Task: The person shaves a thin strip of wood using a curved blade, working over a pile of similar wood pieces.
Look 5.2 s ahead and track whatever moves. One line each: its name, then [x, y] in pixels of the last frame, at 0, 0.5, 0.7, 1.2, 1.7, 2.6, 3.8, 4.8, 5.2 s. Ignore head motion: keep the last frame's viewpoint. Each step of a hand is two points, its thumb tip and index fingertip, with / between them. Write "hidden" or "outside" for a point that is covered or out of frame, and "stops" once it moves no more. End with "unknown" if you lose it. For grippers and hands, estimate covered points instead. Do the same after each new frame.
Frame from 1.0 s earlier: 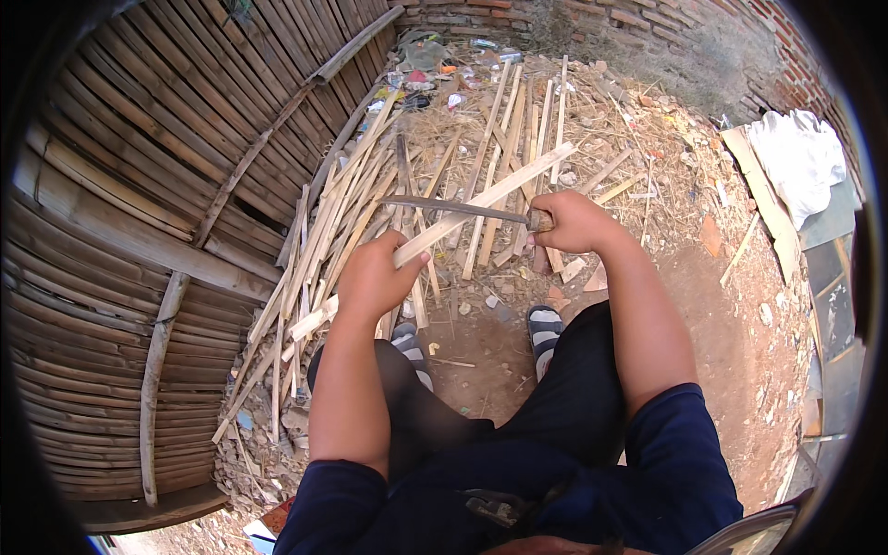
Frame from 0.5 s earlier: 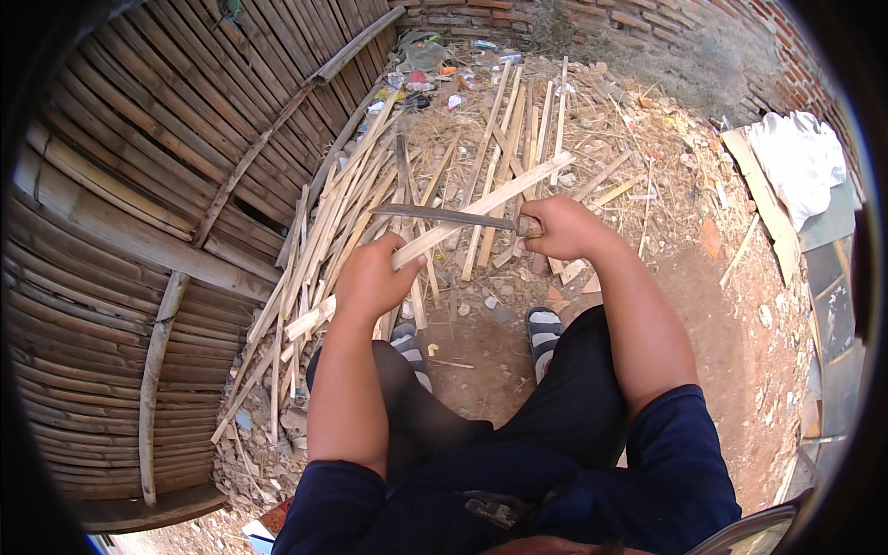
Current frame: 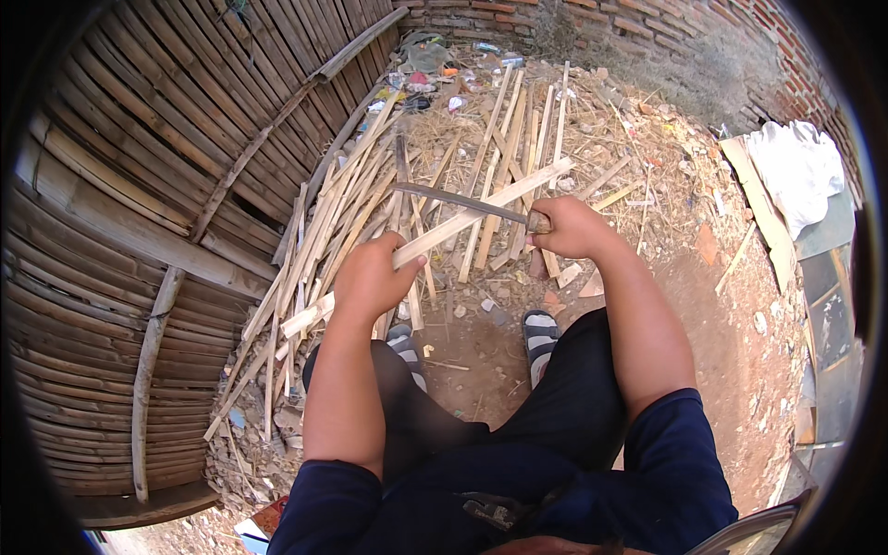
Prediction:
curved blade with wooden handle: [476, 205] [499, 187] [471, 208] [497, 184] [488, 189] [498, 183] [480, 198] [483, 202] [483, 210]
right hand: [531, 243]/[537, 221] [546, 232]/[552, 210] [531, 244]/[535, 222] [546, 230]/[554, 210] [539, 233]/[546, 211] [546, 230]/[553, 207] [534, 237]/[541, 216] [535, 241]/[540, 217] [533, 246]/[536, 222]

